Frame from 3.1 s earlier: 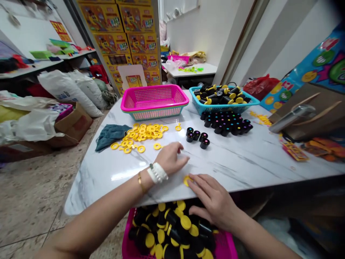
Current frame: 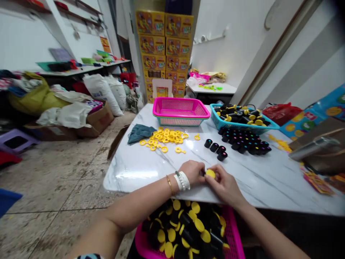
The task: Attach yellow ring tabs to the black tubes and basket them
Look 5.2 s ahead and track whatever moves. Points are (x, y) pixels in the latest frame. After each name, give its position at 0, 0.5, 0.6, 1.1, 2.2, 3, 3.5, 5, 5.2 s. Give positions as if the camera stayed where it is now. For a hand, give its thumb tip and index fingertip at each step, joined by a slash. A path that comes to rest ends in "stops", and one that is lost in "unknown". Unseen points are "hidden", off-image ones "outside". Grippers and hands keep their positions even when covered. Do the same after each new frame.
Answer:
yellow ring tab: (178, 150) (194, 161) (204, 167) (208, 175) (198, 163) (202, 167) (199, 166) (199, 165) (196, 158)
black tube: (208, 143) (208, 143) (208, 143) (208, 142) (194, 165) (196, 166) (195, 166) (195, 166) (191, 160)
left hand: (207, 182)/(202, 175) (192, 163)/(190, 163) (200, 168)/(199, 166) (207, 148)/(209, 138) (201, 173)/(196, 170) (201, 172)/(204, 170) (202, 172)/(204, 171) (198, 174)/(195, 171) (194, 164)/(190, 164)
right hand: (207, 179)/(209, 178) (210, 197)/(206, 186) (213, 175)/(212, 166) (207, 195)/(207, 175) (197, 167)/(195, 161) (203, 166)/(198, 162) (199, 164)/(201, 165) (205, 178)/(207, 173) (209, 185)/(207, 186)

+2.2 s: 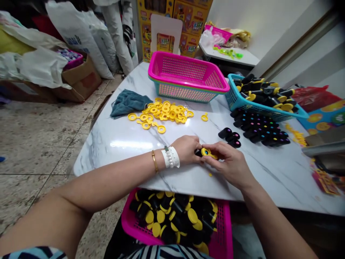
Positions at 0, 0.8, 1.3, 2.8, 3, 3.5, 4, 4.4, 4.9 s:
yellow ring tab: (206, 152) (210, 157) (206, 155) (207, 154) (203, 144) (208, 141) (209, 144) (209, 144) (208, 148)
black tube: (198, 152) (202, 154) (200, 153) (201, 154) (197, 145) (202, 144) (205, 149) (205, 149) (205, 152)
yellow ring tab: (161, 129) (161, 129) (161, 129) (161, 129) (161, 129) (161, 129) (163, 131) (191, 170) (263, 178)
left hand: (205, 162)/(199, 156) (206, 161)/(209, 158) (208, 162)/(209, 159) (202, 163)/(198, 158) (199, 150)/(192, 149) (203, 153)/(204, 139) (162, 137)/(158, 134) (191, 172)/(189, 169) (215, 157)/(218, 145)
right hand: (204, 156)/(201, 147) (212, 156)/(204, 148) (208, 152)/(208, 152) (211, 170)/(214, 163) (214, 177)/(211, 178) (306, 161)/(314, 163) (252, 195)/(253, 193) (214, 189)/(215, 175) (259, 172)/(254, 173)

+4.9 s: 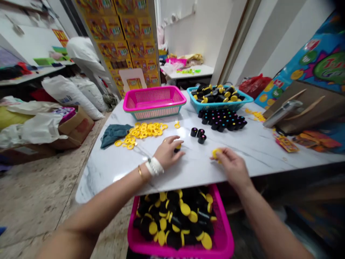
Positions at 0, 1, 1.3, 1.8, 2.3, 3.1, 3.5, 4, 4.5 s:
yellow ring tab: (216, 153) (195, 206) (213, 175) (203, 144) (197, 151) (197, 150) (197, 152) (198, 152) (202, 151)
black tube: (202, 139) (202, 139) (202, 139) (194, 146) (194, 153) (193, 152) (194, 153) stops
left hand: (184, 150)/(185, 141) (166, 224)/(165, 210) (180, 196)/(180, 193) (198, 151)/(197, 146) (201, 160)/(197, 154) (199, 157)/(201, 157) (202, 153)/(204, 157) (202, 160)/(197, 157) (199, 150)/(197, 158)
right hand: (215, 150)/(215, 153) (200, 210)/(195, 209) (214, 178)/(209, 172) (204, 145)/(201, 144) (196, 148)/(196, 145) (196, 149)/(199, 147) (195, 149)/(199, 150) (197, 151)/(198, 150) (197, 154)/(200, 150)

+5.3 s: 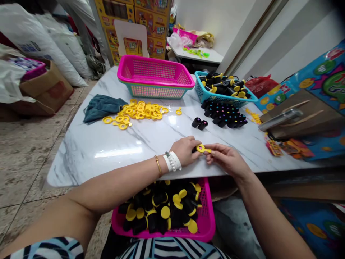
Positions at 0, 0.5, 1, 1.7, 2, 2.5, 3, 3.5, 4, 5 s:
yellow ring tab: (201, 148) (198, 149) (198, 192) (203, 194) stops
black tube: (195, 149) (193, 150) (194, 195) (198, 197) stops
yellow ring tab: (178, 112) (178, 112) (178, 112) (177, 111) (175, 146) (181, 180) (194, 141) (181, 145) (182, 145) (180, 146)
black tube: (196, 122) (196, 122) (196, 122) (167, 129) (169, 132) (176, 143) (177, 144) (175, 146) stops
left hand: (201, 152)/(201, 149) (201, 156)/(195, 152) (193, 136)/(187, 127) (167, 133)/(166, 129) (170, 137)/(170, 132) (175, 149)/(179, 142) (176, 150)/(180, 143) (179, 151)/(181, 146) (180, 151)/(181, 148) (182, 152)/(180, 149)
right hand: (210, 152)/(205, 148) (197, 145)/(197, 145) (204, 202)/(197, 193) (173, 119)/(171, 116) (174, 157)/(170, 139) (187, 183)/(175, 174) (190, 140)/(193, 143) (180, 143)/(178, 138) (178, 141)/(176, 140) (175, 141)/(178, 141)

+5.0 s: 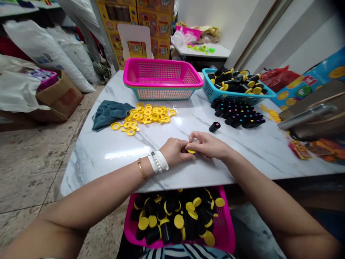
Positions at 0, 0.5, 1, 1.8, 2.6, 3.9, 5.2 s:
yellow ring tab: (191, 150) (200, 161) (193, 215) hidden hidden hidden hidden
black tube: (185, 150) (193, 164) hidden hidden hidden hidden hidden
black tube: (215, 127) (215, 127) (215, 127) (215, 127) (211, 136) (214, 137) (218, 185)
yellow ring tab: hidden hidden hidden (218, 141) (219, 134) (218, 134) (226, 190)
left hand: (195, 157)/(191, 153) (194, 163)/(192, 147) (175, 142)/(173, 134) (218, 149)/(223, 138) (215, 140)/(212, 137) (215, 130)/(217, 138) (196, 163)/(201, 148)
right hand: (187, 144)/(189, 144) (197, 168)/(200, 166) (195, 222)/(191, 210) (221, 141)/(212, 137) (219, 132)/(218, 130) (218, 134)/(218, 135) (223, 196)/(223, 188)

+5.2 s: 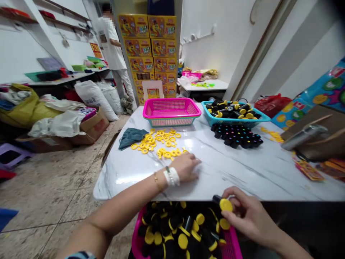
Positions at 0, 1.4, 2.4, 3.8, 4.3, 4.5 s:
yellow ring tab: hidden (232, 154) (225, 155) (221, 182) (211, 228) hidden
black tube: hidden (217, 132) (221, 157) (214, 181) (217, 232) hidden
left hand: (199, 179)/(203, 166) (223, 136)/(217, 132) (227, 148)/(223, 153) (221, 193)/(214, 188) (209, 231)/(205, 221) (233, 187)/(223, 174)
right hand: (223, 211)/(223, 204) (233, 152)/(229, 155) (226, 149)/(227, 152) (217, 188)/(221, 185) (221, 214)/(223, 214) (271, 148)/(266, 152)

